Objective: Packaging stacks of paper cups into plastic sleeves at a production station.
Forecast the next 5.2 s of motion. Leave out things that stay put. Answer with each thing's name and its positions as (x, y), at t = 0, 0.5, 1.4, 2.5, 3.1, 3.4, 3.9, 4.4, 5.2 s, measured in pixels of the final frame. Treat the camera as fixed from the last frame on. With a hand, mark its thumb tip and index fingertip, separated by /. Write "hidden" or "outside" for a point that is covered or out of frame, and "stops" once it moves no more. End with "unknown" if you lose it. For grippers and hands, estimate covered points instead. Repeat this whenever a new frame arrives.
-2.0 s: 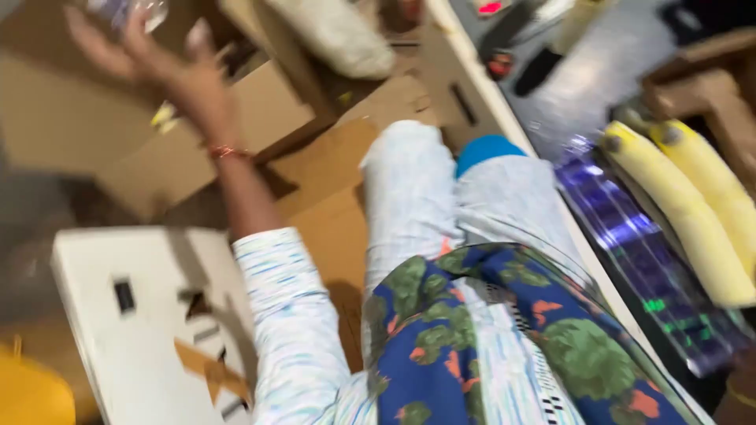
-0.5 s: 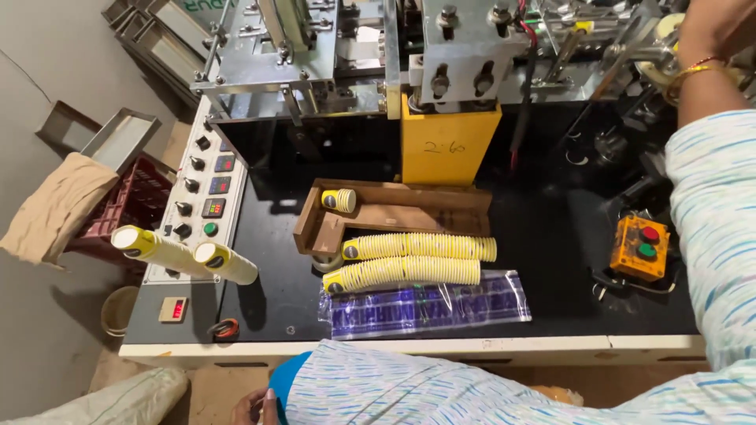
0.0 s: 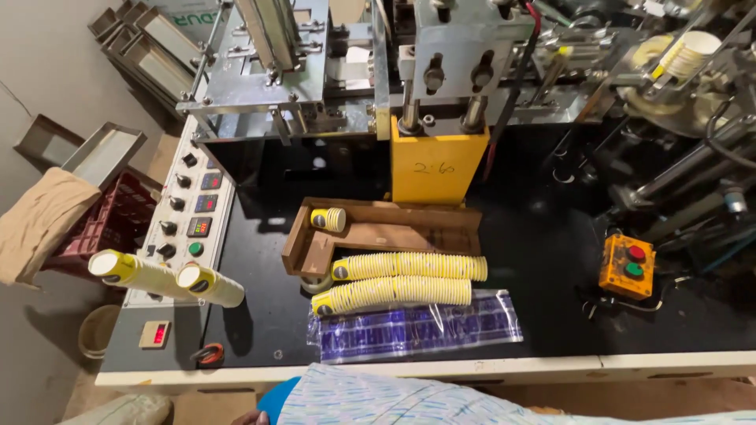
long stack of yellow paper cups: hidden hidden (388, 213) (385, 214) (382, 216) (402, 223) stops
short stack of yellow paper cups: hidden hidden hidden hidden (446, 224) (470, 230) stops
left hand: (267, 401)/(259, 399) (262, 405)/(256, 402) (266, 391)/(263, 389) (271, 385)/(266, 384) (271, 387)/(265, 384) (276, 379)/(272, 375) (346, 331)/(326, 329) (342, 337)/(338, 334) (372, 346)/(372, 350)

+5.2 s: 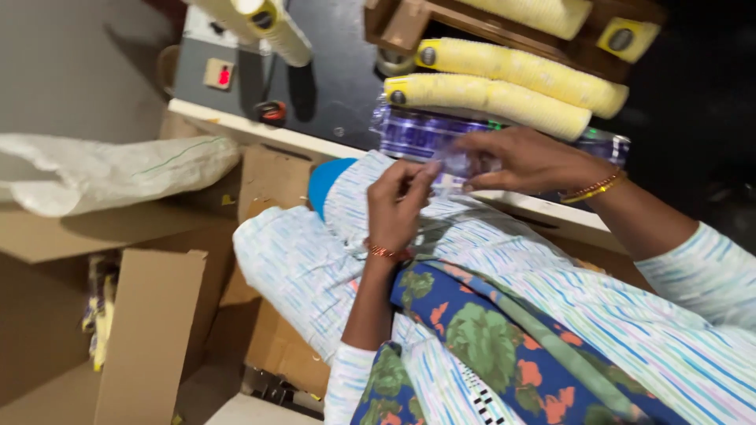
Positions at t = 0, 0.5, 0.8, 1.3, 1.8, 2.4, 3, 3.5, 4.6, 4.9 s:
long stack of yellow paper cups: (526, 9) (526, 9) (526, 9) (526, 9) (526, 9) (526, 9) (526, 9) (526, 9) outside (445, 11)
clear plastic sleeve with purple print: (455, 168) (424, 201) (412, 211) (390, 219) (331, 207) (312, 146) (349, 185) (356, 174) (323, 160) (326, 167)
left hand: (433, 173)/(431, 177) (309, 223)/(315, 217) (289, 239)/(295, 237) (272, 236)/(276, 238) (184, 299)/(181, 296) (259, 254)/(259, 249) (360, 217)/(367, 234) (381, 205)/(369, 217) (295, 192)/(303, 191) (300, 194)/(308, 193)
right hand: (469, 182)/(456, 148) (551, 171)/(545, 163) (546, 170)/(540, 162) (527, 182)/(521, 175) (533, 169)/(530, 164) (588, 162)/(573, 141) (363, 209)/(351, 198) (380, 201)/(392, 183) (516, 20)/outside (489, 34)/(487, 8)

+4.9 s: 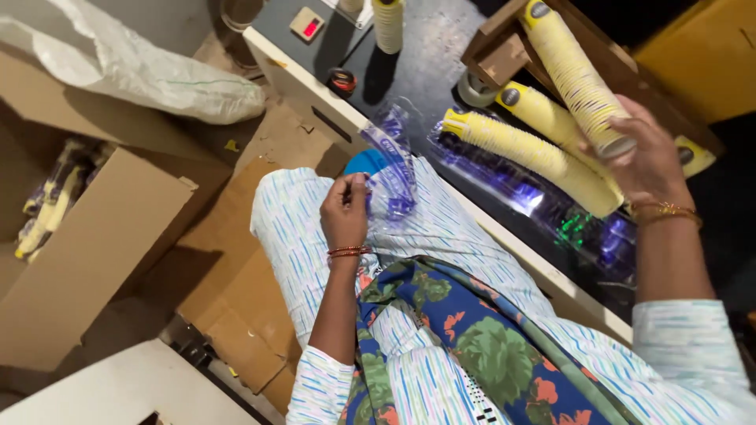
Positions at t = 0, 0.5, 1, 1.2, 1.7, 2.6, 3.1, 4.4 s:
long stack of yellow paper cups: (576, 78) (525, 94) (431, 238) (446, 236) (444, 243) (439, 250) (443, 245) (382, 250)
clear plastic sleeve with purple print: (392, 163) (392, 165) (366, 85) (377, 121) (383, 152) (423, 110) (419, 82) (389, 239)
left hand: (357, 176)/(362, 178) (363, 172)/(369, 170) (339, 89)/(342, 75) (361, 100)/(363, 82) (373, 107)/(378, 91) (388, 109)/(386, 87) (381, 105)/(379, 91) (487, 289)/(485, 278)
right hand: (602, 116)/(604, 93) (539, 33)/(502, 31) (422, 188)/(400, 129) (442, 194)/(421, 124) (445, 201)/(419, 128) (443, 213)/(397, 155) (433, 203)/(413, 143) (452, 248)/(429, 220)

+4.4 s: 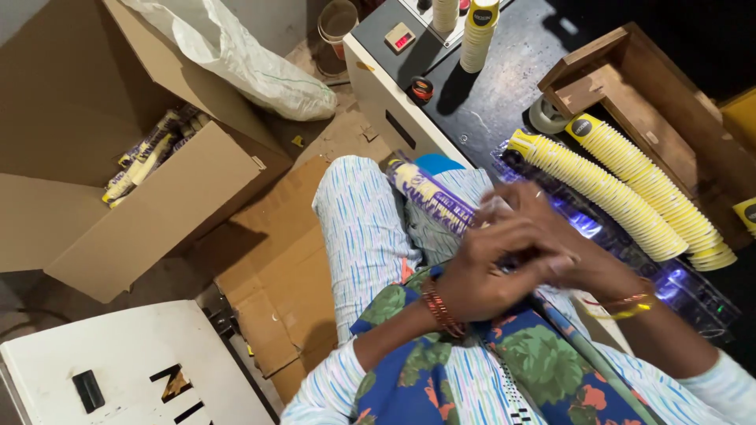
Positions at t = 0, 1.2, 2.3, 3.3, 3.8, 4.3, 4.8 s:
long stack of yellow paper cups: (461, 215) (530, 174) (694, 100) (502, 262) (529, 253) (101, 88) (244, 129)
short stack of yellow paper cups: (747, 215) (747, 215) (747, 215) (747, 215) (752, 218) outside outside
clear plastic sleeve with purple print: (461, 215) (530, 174) (671, 123) (504, 250) (536, 240) (101, 88) (244, 129)
left hand: (558, 268)/(556, 260) (540, 235)/(498, 125) (476, 165)/(478, 150) (497, 197)/(487, 178) (541, 288)/(525, 228) (161, 155)/(130, 131) (512, 175)/(512, 154)
right hand: (514, 242)/(499, 209) (615, 132)/(606, 111) (512, 182)/(510, 170) (531, 198)/(517, 170) unknown

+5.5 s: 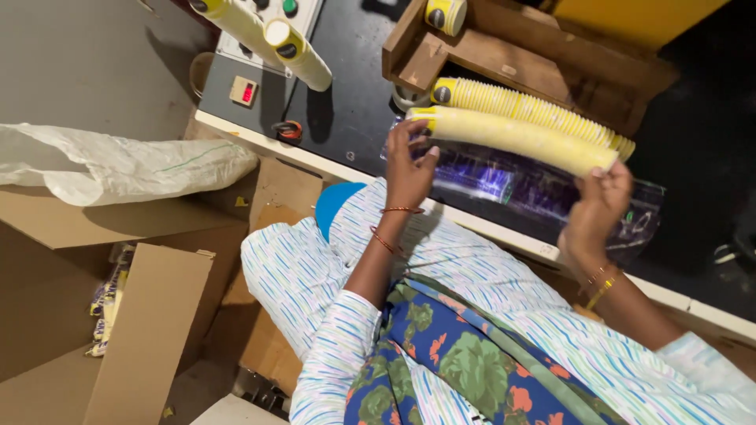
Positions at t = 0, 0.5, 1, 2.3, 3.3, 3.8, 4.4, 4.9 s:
long stack of yellow paper cups: (514, 135) (541, 50) (525, 47) (510, 93) stops
clear plastic sleeve with purple print: hidden hidden hidden hidden (476, 178) (468, 202) (452, 198) (454, 200)
left hand: (438, 145)/(421, 118) (439, 121)/(425, 95) (399, 174)/(395, 165) (427, 153)/(406, 144) (434, 175)/(440, 181) (472, 208)/(445, 216) (449, 190)/(447, 186) (431, 186)/(429, 184)
right hand: (591, 166)/(601, 153) (621, 94)/(621, 86) (609, 89)/(629, 73) (499, 186)/(509, 170) (513, 200)/(524, 191) (470, 194)/(480, 187) (467, 211)/(478, 213) (448, 200)/(446, 165)

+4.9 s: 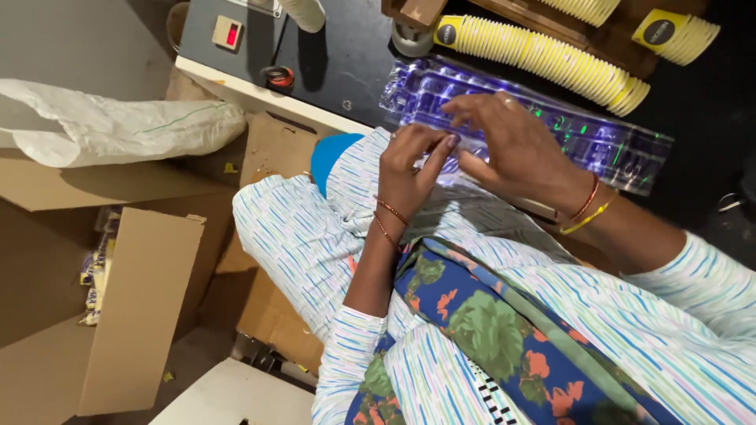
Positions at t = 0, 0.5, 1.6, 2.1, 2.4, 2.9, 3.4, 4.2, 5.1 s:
long stack of yellow paper cups: (581, 7) (581, 7) outside (509, 7) outside (400, 193) (412, 201) (363, 252) (370, 213)
clear plastic sleeve with purple print: (463, 151) (459, 156) (406, 166) (376, 163) (390, 145) (351, 111) (338, 52) (367, 210) (424, 169)
left hand: (438, 136)/(436, 134) (447, 147)/(425, 96) (327, 135)/(335, 129) (270, 155)/(284, 150) (337, 137)/(343, 130) (325, 47)/(327, 43) (376, 86)/(375, 60) (427, 222)/(418, 205) (436, 202)/(385, 135)
right hand: (458, 149)/(459, 108) (460, 142)/(463, 129) (549, 37)/(566, 16) (549, 2)/outside outside (394, 124)/(362, 69) (423, 152)/(397, 81) (468, 260)/(441, 215) (450, 192)/(447, 201)

